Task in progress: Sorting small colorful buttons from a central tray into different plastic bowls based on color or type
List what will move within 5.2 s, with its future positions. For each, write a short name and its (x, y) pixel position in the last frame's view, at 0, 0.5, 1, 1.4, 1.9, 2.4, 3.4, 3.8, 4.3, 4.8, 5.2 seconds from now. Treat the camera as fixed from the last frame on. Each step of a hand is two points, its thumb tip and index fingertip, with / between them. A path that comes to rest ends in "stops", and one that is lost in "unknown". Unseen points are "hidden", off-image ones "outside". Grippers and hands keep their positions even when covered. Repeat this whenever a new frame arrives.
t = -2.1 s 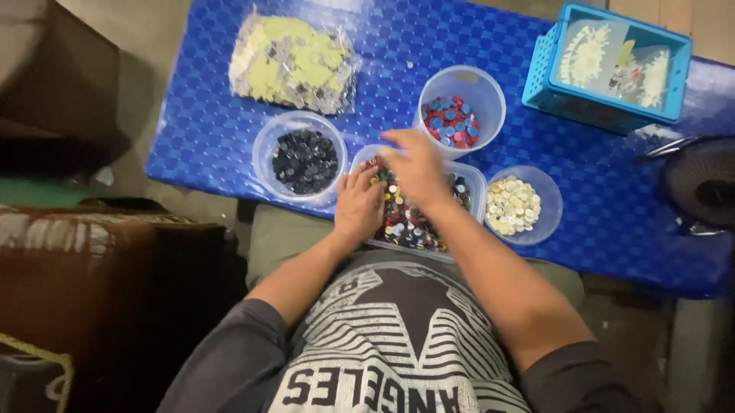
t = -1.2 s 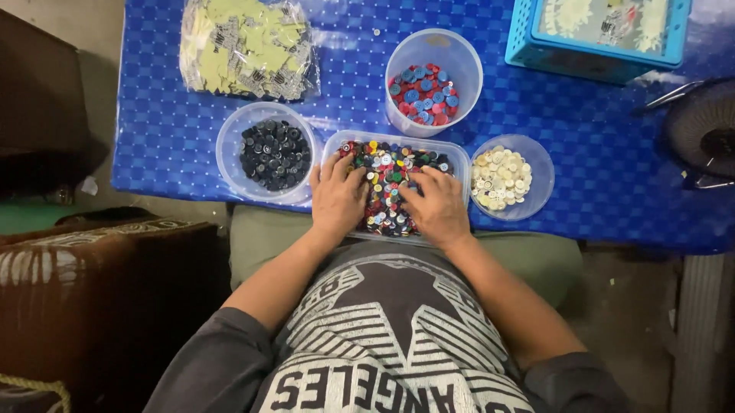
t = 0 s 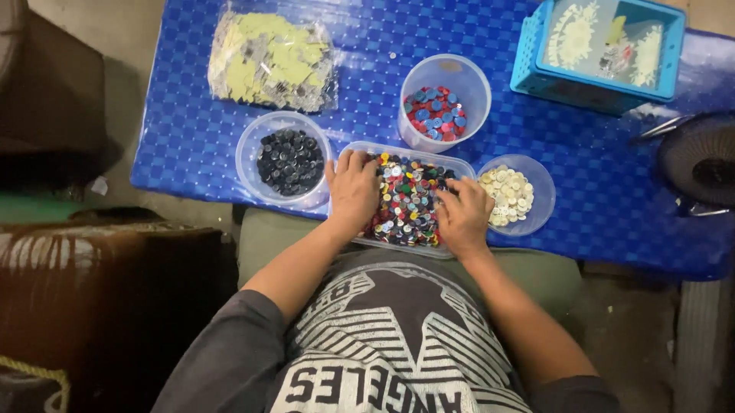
left hand: (378, 177)/(375, 166) (376, 183)/(372, 181) (303, 148)/(300, 128) (394, 171)/(396, 159) (383, 194)/(381, 192) (379, 193)/(380, 190) (371, 198)/(373, 198) (368, 191)/(373, 189) (382, 191)/(375, 187) (379, 194)/(374, 192) (372, 185)/(376, 188)
right hand: (436, 201)/(440, 194) (436, 199)/(442, 191) (436, 198)/(442, 190) (435, 199)/(443, 189) (435, 199)/(440, 191) (395, 203)/(400, 199) (434, 204)/(431, 196) (429, 208)/(428, 201) stops

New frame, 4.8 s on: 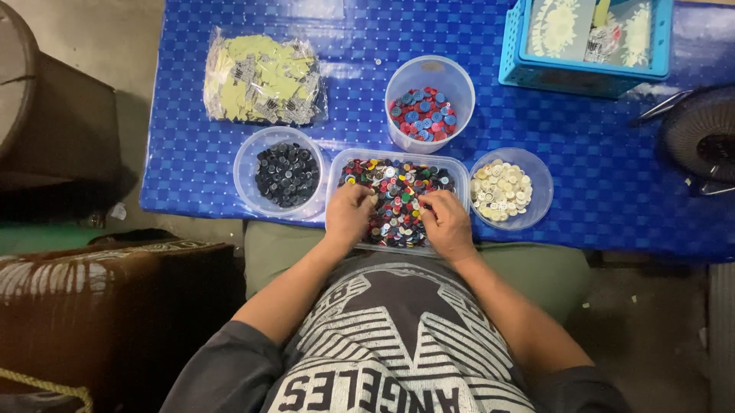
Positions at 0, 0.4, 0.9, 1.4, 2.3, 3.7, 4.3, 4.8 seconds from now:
left hand: (375, 199)/(370, 197) (366, 191)/(371, 193) (374, 200)/(373, 201) (320, 147)/(319, 148) (381, 209)/(367, 186) (368, 190)/(362, 175) (371, 199)/(370, 187) (370, 200)/(370, 191)
right hand: (422, 209)/(420, 201) (423, 209)/(420, 203) (423, 209)/(419, 202) (422, 208)/(418, 203) (415, 206)/(436, 177) (425, 209)/(431, 190) (419, 197)/(433, 170) (413, 191)/(427, 168)

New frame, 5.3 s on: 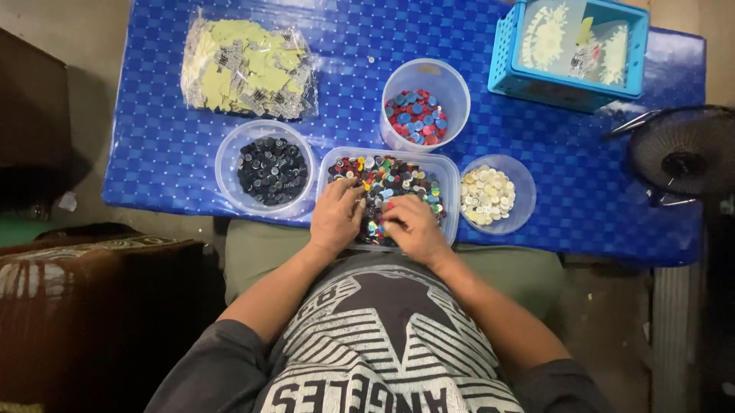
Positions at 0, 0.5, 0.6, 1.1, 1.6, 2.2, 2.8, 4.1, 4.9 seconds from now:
red button: (388, 206) hidden hidden hidden (446, 118) hidden hidden hidden hidden
left hand: (362, 200)/(362, 190) (359, 195)/(360, 187) (362, 200)/(365, 192) (355, 198)/(355, 187) (339, 189)/(337, 176) (370, 175)/(351, 170) (399, 175)/(391, 188) (365, 175)/(356, 192) (381, 172)/(379, 184)
right hand: (384, 222)/(383, 220) (406, 204)/(403, 193) (388, 205)/(386, 195) (411, 203)/(410, 200) (445, 133)/(446, 112) (417, 214)/(422, 200) stops

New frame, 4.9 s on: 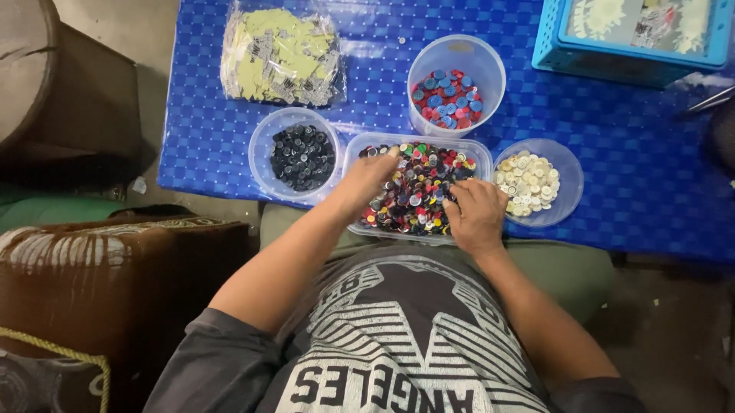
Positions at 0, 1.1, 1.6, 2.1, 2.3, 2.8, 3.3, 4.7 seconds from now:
left hand: (402, 160)/(403, 173) (423, 128)/(428, 119) (395, 203)/(381, 186) (399, 181)/(391, 178) (402, 173)/(400, 174) (396, 164)/(405, 176) (358, 172)/(359, 164) (377, 196)/(374, 193)
right hand: (443, 199)/(452, 190) (442, 200)/(452, 190) (442, 205)/(450, 180) (434, 180)/(445, 177) (436, 175)/(432, 174) (459, 179)/(434, 169) (458, 191)/(454, 183) (442, 198)/(445, 190)

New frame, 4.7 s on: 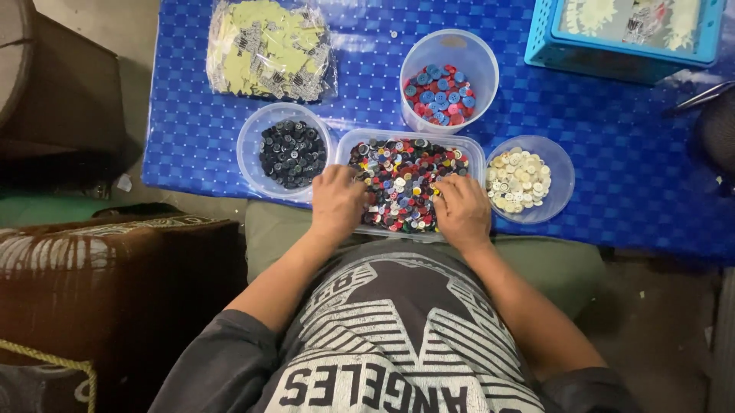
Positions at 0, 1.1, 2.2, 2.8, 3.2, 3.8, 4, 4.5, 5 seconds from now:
left hand: (368, 193)/(365, 190) (407, 172)/(397, 165) (413, 135)/(409, 134) (377, 183)/(377, 179) (379, 186)/(378, 182) (379, 186)/(377, 183) (379, 187)/(378, 183) (381, 189)/(378, 183) (382, 192)/(380, 179)
right hand: (433, 195)/(437, 187) (434, 198)/(435, 187) (442, 181)/(442, 179) (445, 191)/(447, 189) (444, 193)/(450, 196) (445, 192)/(451, 197) (461, 190)/(460, 193) (533, 183)/(532, 174) (461, 190)/(465, 186)

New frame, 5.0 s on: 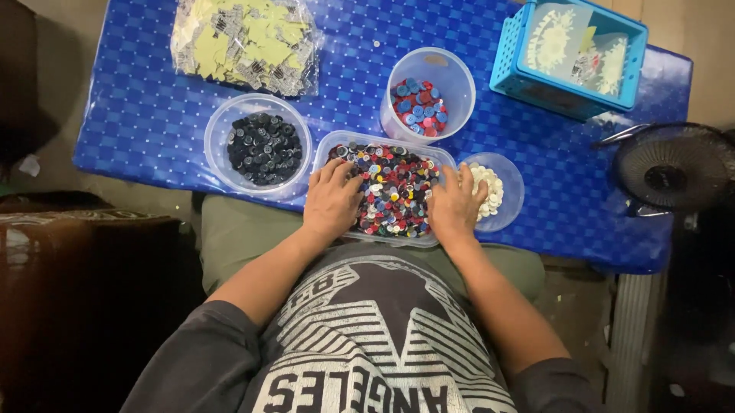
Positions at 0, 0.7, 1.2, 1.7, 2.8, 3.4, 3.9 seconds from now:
left hand: (360, 194)/(360, 181) (367, 191)/(367, 181) (376, 186)/(372, 184) (375, 183)/(368, 185) (362, 189)/(362, 181) stops
right hand: (432, 197)/(437, 194) (490, 198)/(490, 186) (408, 195)/(412, 188) (407, 198)/(413, 189) (387, 186)/(393, 181) (414, 190)/(410, 188) (415, 189)/(411, 190)

